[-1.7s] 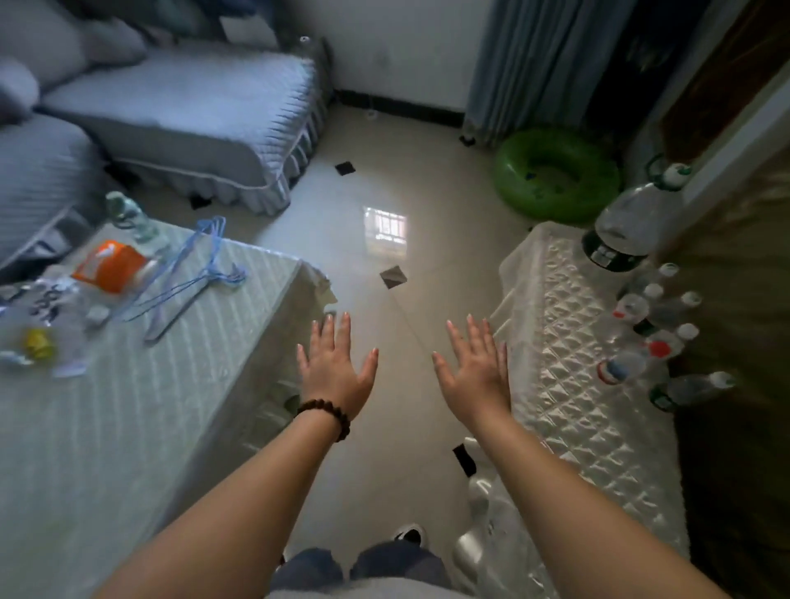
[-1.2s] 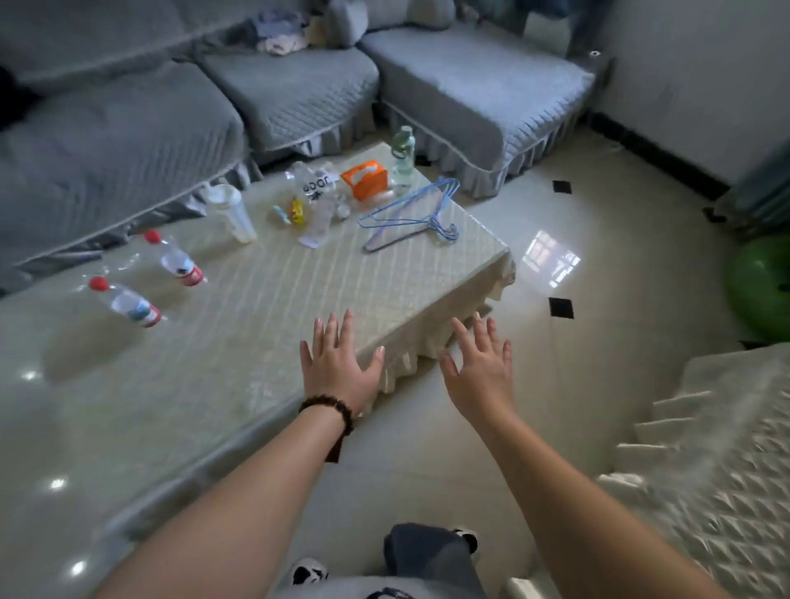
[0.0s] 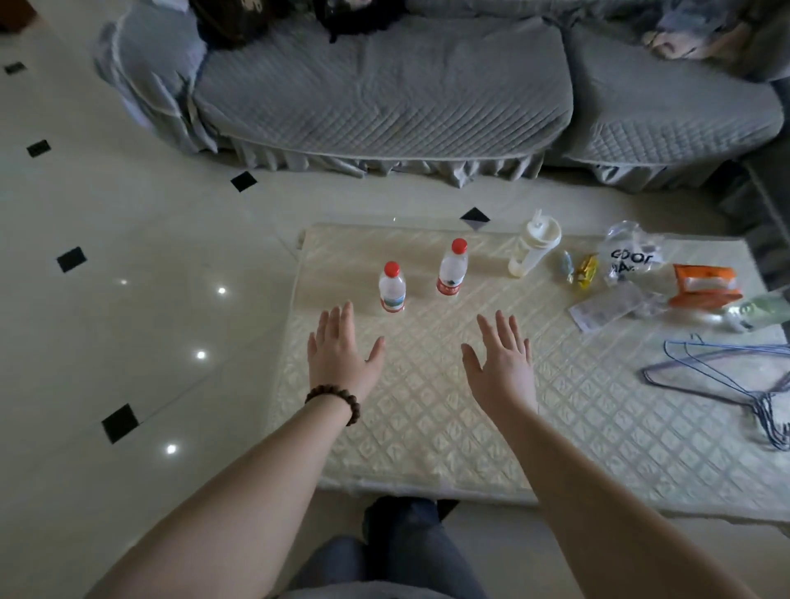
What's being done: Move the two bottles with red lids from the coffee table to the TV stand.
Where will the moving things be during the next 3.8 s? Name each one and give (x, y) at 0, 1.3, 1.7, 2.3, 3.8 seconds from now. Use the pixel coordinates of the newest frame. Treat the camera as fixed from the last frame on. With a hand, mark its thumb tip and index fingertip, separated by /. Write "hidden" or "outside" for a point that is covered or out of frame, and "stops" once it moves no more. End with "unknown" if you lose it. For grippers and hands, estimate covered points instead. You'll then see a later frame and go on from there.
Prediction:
red-capped bottle with blue and red label: (393, 289) (394, 276) (388, 259) (417, 242) outside
red-capped bottle with red label: (453, 268) (451, 265) (458, 253) (512, 279) outside
left hand: (380, 336)/(344, 301) (408, 278)/(392, 264) (405, 262)/(387, 245) (435, 248)/(413, 222) outside
right hand: (466, 342)/(483, 311) (437, 260)/(465, 232) (448, 249)/(467, 234) (497, 268)/(538, 251) outside

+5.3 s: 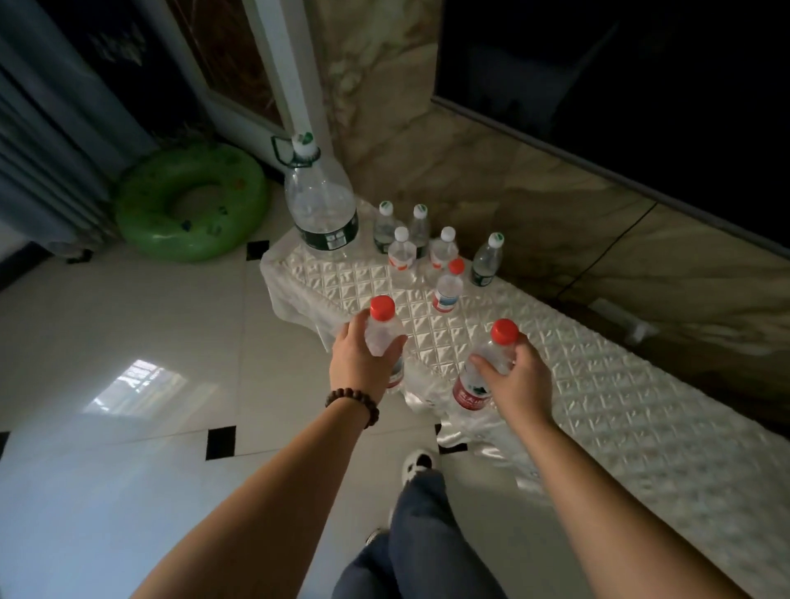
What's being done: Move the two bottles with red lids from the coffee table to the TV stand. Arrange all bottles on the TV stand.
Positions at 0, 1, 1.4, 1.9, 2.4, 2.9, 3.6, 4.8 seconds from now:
red-capped bottle with blue and red label: (384, 338) (364, 265) (363, 263) (363, 263) (363, 263) (358, 258) (346, 233) (347, 236)
red-capped bottle with red label: (485, 367) (411, 286) stops
small bottle with green-white cap: (385, 230) (385, 230) (385, 230) (385, 230) (385, 230) (383, 227) (365, 216) (367, 214)
left hand: (404, 333)/(371, 307) (376, 271)/(361, 255) (378, 273)/(355, 251) (360, 227)/(333, 210) (377, 246)/(341, 232) (366, 255)/(353, 248) (354, 229)/(344, 227) (354, 222)/(326, 213)
right hand: (471, 355)/(495, 345) (395, 283)/(417, 271) (390, 280)/(420, 261) (408, 232)/(424, 213) (414, 211)/(413, 191) (380, 217)/(375, 206) (360, 204)/(355, 196) (370, 209)/(361, 188)

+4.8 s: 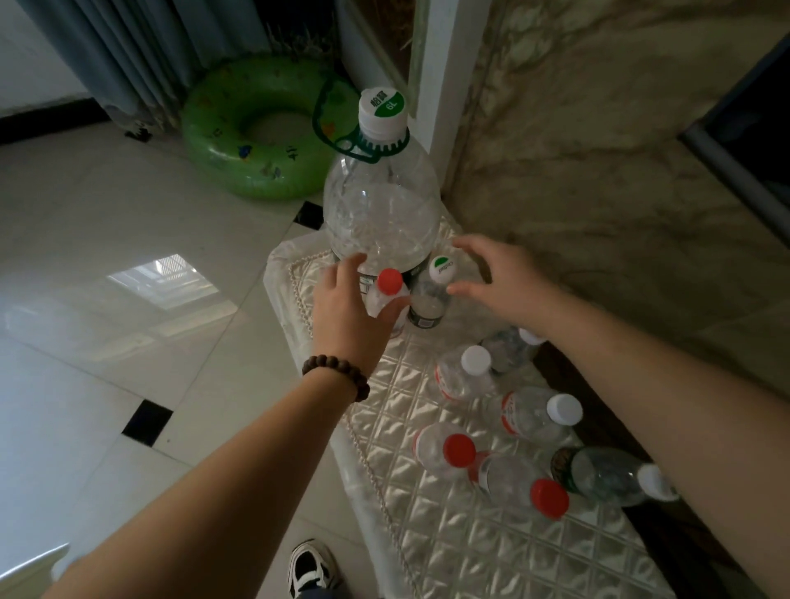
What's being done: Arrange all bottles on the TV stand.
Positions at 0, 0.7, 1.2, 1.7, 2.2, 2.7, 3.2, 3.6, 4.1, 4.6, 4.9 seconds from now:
red-capped bottle with red label: (443, 448) (443, 448) (443, 448) (443, 448) (443, 448) (443, 448) (443, 448) (445, 448) (425, 408) (425, 383) (424, 382)
small bottle with green-white cap: (509, 348) (509, 348) (501, 349) (454, 329) stops
white-capped bottle with red label: (462, 373) (462, 367) (399, 360) (410, 333) (413, 331) (415, 336) stops
white-capped bottle with red label: (537, 414) (537, 414) (537, 414) (537, 414) (537, 414) (537, 414) (537, 414) (537, 414) (531, 407) (471, 368) (469, 370)
left hand: (402, 296)/(363, 254) (487, 377)/(470, 351) (421, 362)/(404, 337) (426, 331)/(412, 307) (427, 331)/(416, 301) (430, 337)/(414, 301) (476, 474)/(435, 395) (476, 481)/(438, 424) (450, 430)/(423, 377) (440, 403)/(412, 367) (443, 401)/(412, 367)
right hand: (445, 285)/(450, 236) (540, 362)/(547, 307) (513, 342)/(521, 318) (461, 319)/(465, 300) (454, 323)/(461, 299) (452, 326)/(465, 304) (542, 395)/(552, 342) (544, 436)/(567, 380) (539, 411)/(553, 389) (477, 372)/(485, 353) (473, 374)/(483, 352)

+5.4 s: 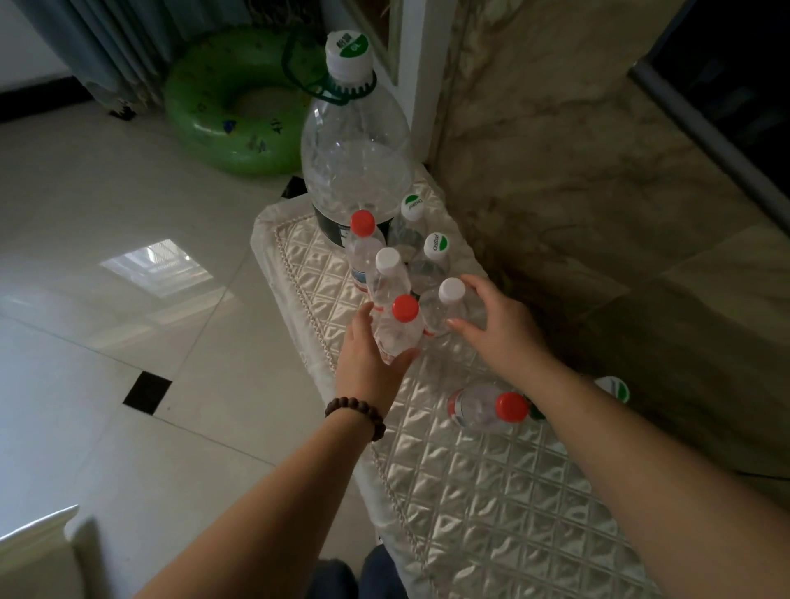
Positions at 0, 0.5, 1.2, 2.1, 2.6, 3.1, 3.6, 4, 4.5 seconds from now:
red-capped bottle with blue and red label: (485, 408) (485, 408) (469, 399) (426, 371) stops
small bottle with green-white cap: (580, 399) (580, 399) (580, 399) (470, 353) stops
left hand: (418, 348)/(373, 300) (495, 447)/(464, 374) (494, 424)/(469, 378) (458, 385)/(407, 345) (366, 301)/(349, 284) (369, 272)/(354, 262) (338, 251)/(325, 248) (344, 234)/(358, 249) (351, 280)/(342, 271)
right hand: (447, 316)/(458, 273) (580, 393)/(607, 349) (579, 407)/(619, 363) (459, 343)/(473, 318) (495, 250)/(486, 242) (430, 245)/(417, 263) (443, 213)/(435, 221) (416, 218)/(399, 241) (470, 222)/(452, 227)

